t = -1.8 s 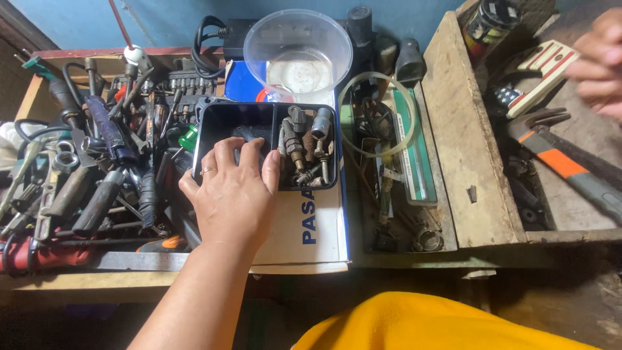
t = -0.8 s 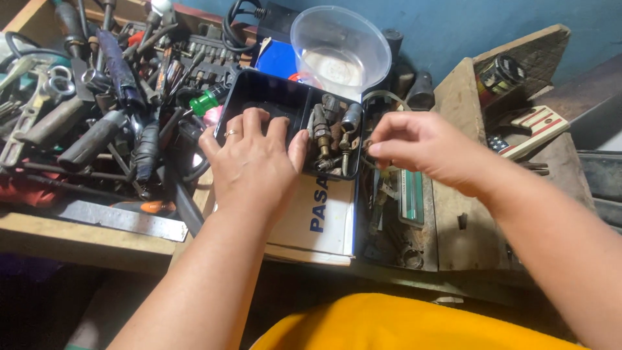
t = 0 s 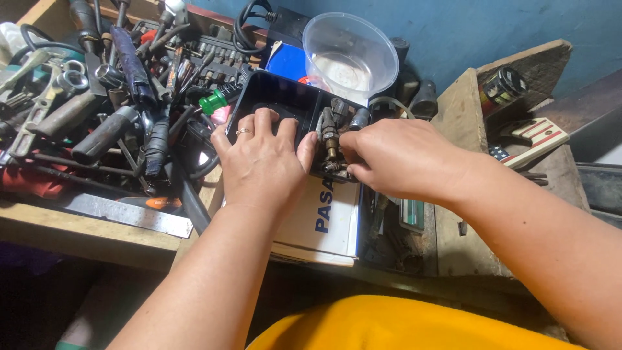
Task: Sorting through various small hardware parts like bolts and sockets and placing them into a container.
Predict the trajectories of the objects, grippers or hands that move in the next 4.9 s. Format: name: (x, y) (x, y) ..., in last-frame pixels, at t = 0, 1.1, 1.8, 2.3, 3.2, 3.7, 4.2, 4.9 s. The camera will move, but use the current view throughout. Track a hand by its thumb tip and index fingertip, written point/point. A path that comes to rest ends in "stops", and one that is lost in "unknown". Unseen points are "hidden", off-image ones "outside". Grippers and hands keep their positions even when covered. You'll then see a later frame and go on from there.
thick brass-tipped threaded fitting: (329, 132) (329, 132) (329, 132) (329, 132) (338, 130) (342, 146) (333, 160) (338, 164)
left hand: (309, 136)/(288, 129) (308, 135)/(288, 128) (308, 134)/(288, 130) (309, 134)/(289, 127) (303, 132)/(289, 129) (296, 123)/(296, 122) (301, 127)/(297, 129) (302, 129)/(296, 129)
right hand: (358, 164)/(358, 161) (335, 172)/(333, 159) (341, 173)/(337, 162) (344, 151)/(349, 145) (339, 134)/(352, 99) (365, 139)/(364, 134) (351, 172)/(357, 164) (369, 146)/(363, 139)

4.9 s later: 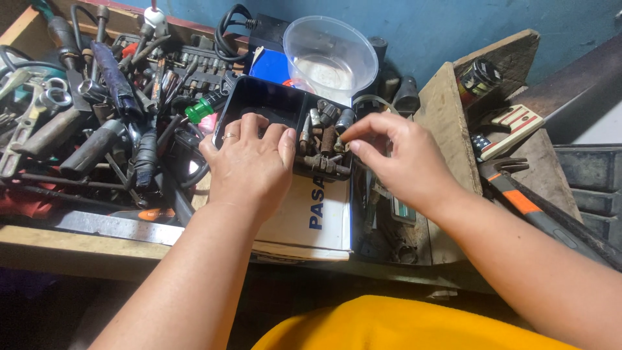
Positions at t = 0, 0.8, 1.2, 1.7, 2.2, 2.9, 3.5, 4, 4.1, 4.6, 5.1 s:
slim rusty metal rod: (305, 131) (306, 132) (310, 127) (325, 155) (332, 150) (322, 155) stops
left hand: (286, 134)/(281, 134) (280, 144)/(278, 135) (281, 144)/(278, 133) stops
right hand: (352, 147)/(346, 141) (298, 150)/(323, 156) (316, 149)/(328, 151) (352, 165)/(358, 156) (361, 154)/(368, 151) (347, 164)/(348, 157) (343, 123)/(342, 108) (317, 131)/(317, 118) (315, 134)/(316, 117) (322, 139)/(322, 127) (322, 143)/(328, 133)

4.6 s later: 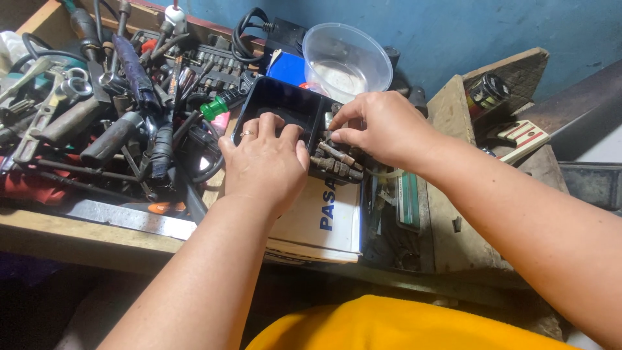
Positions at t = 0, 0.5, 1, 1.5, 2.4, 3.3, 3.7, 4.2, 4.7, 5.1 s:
right hand: (335, 139)/(336, 127) (335, 142)/(341, 132) (340, 136)/(344, 126) (336, 143)/(340, 135) (328, 121)/(337, 116) (352, 112)/(346, 100) (346, 117)/(350, 106) (345, 128)/(344, 117) (344, 129)/(348, 123) (345, 143)/(348, 137)

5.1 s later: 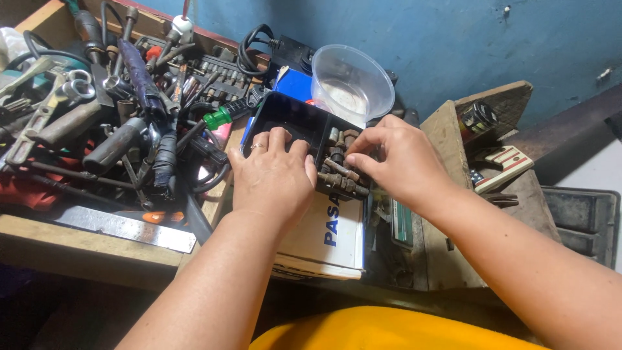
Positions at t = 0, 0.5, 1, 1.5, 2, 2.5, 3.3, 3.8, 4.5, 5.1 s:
right hand: (350, 161)/(352, 155) (340, 158)/(334, 143) (334, 161)/(337, 154) (334, 151)/(340, 146) (392, 136)/(391, 133) (380, 147)/(374, 132) (365, 170)/(365, 162) (374, 152)/(379, 143) (361, 172)/(369, 168) (376, 164)/(381, 161)

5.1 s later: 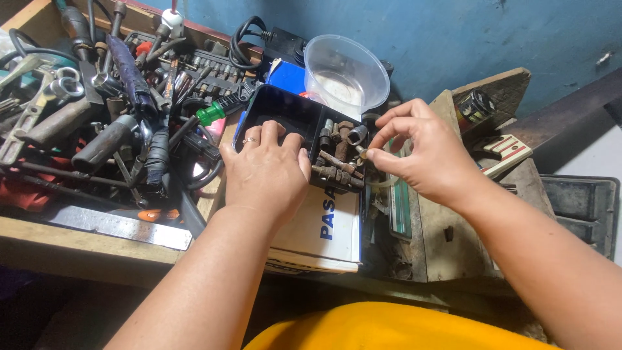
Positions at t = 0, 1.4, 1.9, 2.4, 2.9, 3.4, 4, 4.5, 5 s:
chrome socket: (358, 134) (359, 137) (356, 147) stops
long thin flange bolt: (356, 158) (333, 132) (333, 132) (333, 132) (333, 132) (334, 127) (376, 100) (388, 152) (366, 151)
right hand: (370, 156)/(375, 153) (362, 147)/(363, 126) (378, 146)/(369, 126) (360, 156)/(360, 139) (361, 155)/(359, 140) (340, 161)/(342, 148) (393, 107)/(392, 99) (416, 139)/(407, 138) (376, 123)/(375, 132)

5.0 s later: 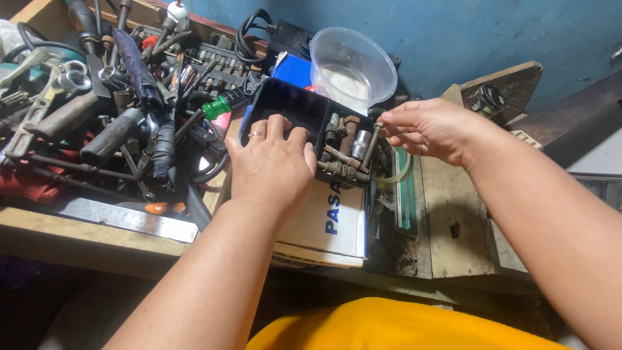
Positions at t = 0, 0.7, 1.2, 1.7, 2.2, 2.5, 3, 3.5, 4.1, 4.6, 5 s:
right hand: (382, 118)/(381, 126) (373, 137)/(373, 127) (372, 160)/(367, 130) (361, 158)/(360, 124) (369, 154)/(368, 123) (368, 153)/(362, 120) (360, 159)/(367, 131) (366, 148)/(375, 127) (366, 157)/(372, 126) (364, 161)/(369, 132) (365, 150)/(368, 131)

